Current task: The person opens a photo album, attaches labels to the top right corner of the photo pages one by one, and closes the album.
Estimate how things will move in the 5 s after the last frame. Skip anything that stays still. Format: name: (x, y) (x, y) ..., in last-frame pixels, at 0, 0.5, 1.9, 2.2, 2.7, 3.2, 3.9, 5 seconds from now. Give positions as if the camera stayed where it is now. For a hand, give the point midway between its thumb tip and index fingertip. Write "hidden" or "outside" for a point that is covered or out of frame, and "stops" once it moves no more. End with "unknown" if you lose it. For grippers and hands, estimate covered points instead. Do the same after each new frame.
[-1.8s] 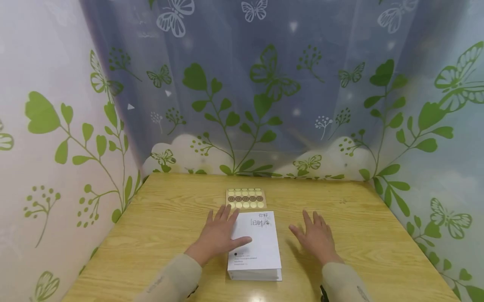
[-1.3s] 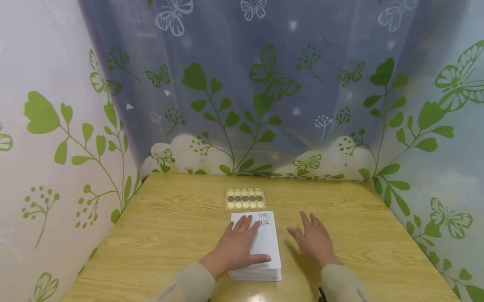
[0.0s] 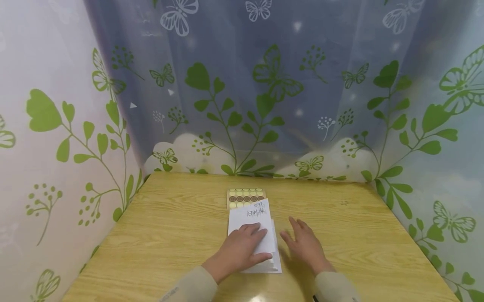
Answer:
white photo album: (253, 239) (252, 235) (247, 237) (243, 236) (235, 236) (232, 237) (229, 239) (228, 240)
left hand: (267, 237) (261, 229) (227, 217) (214, 216) (192, 221) (184, 227) (177, 241) (205, 234)
right hand: (285, 220) (273, 223) (260, 235) (260, 235) (260, 235) (259, 235) (257, 235) (261, 233)

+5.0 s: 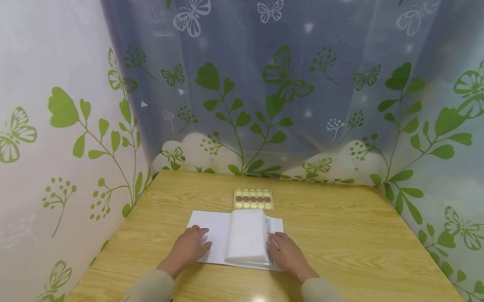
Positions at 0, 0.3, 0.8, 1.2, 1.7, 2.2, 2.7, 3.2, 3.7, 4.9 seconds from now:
left hand: (211, 232) (227, 230) (250, 239) (254, 240) (254, 240) (253, 238) (253, 240) (249, 235) (243, 232) (229, 231)

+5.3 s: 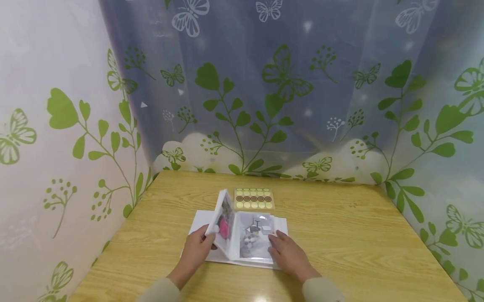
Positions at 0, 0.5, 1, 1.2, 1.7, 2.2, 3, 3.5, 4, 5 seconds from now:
white photo album: (237, 238) (243, 238) (247, 240) (249, 240) (250, 241) stops
left hand: (217, 226) (210, 232) (211, 243) (211, 247) (212, 250) (212, 250) (205, 244) (208, 227) (216, 209) (231, 198)
right hand: (268, 237) (275, 238) (282, 240) (283, 240) (285, 241) (285, 241) (286, 241) (289, 231) (291, 215) (277, 203)

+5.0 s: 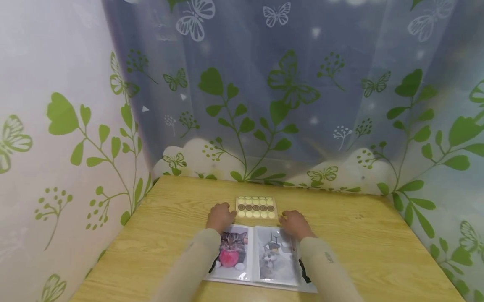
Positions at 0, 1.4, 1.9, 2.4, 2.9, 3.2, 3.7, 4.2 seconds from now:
yellow sticker sheet: (256, 208) (260, 205) (262, 202) (266, 204) (271, 216) (274, 220) (271, 233) (271, 234)
round brown sticker: (241, 207) (244, 201) (244, 201) (248, 203) (252, 212) (255, 217) (257, 228) (261, 235)
left hand: (233, 206) (240, 202) (240, 205) (244, 207) (248, 214) (251, 218) (253, 228) (257, 234)
right hand: (280, 213) (281, 205) (284, 205) (289, 212) (294, 225) (297, 231) (279, 226) (263, 232)

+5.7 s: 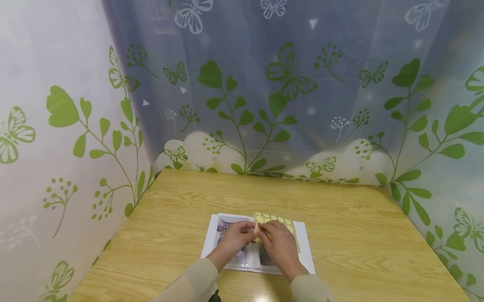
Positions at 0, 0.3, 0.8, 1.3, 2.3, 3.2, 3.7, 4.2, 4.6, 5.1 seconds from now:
yellow sticker sheet: (274, 226) (273, 226) (274, 228) (275, 226) (273, 225) (260, 211) (253, 202) stops
round brown sticker: (259, 227) (259, 227) (260, 228) (262, 226) (268, 225) (274, 221) (275, 223) (274, 224) stops
left hand: (257, 227) (258, 227) (258, 227) (257, 226) (257, 226) (242, 204) (235, 196) (233, 202) (235, 213) (235, 231)
right hand: (258, 224) (259, 224) (260, 224) (261, 223) (268, 220) (276, 217) (277, 219) stops

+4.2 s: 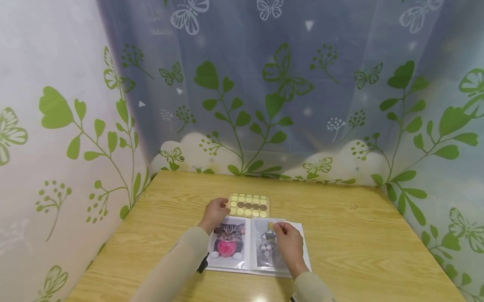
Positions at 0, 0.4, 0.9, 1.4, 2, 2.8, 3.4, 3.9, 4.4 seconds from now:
round brown sticker: (271, 226) (270, 226) (268, 226) (264, 224) (258, 220) (252, 220) (249, 226) hidden hidden
left hand: (230, 203) (232, 215) (232, 232) (236, 239) stops
right hand: (273, 221) (272, 221) (271, 222) (267, 220) (258, 215) (253, 217) (249, 224) (244, 229) (245, 232)

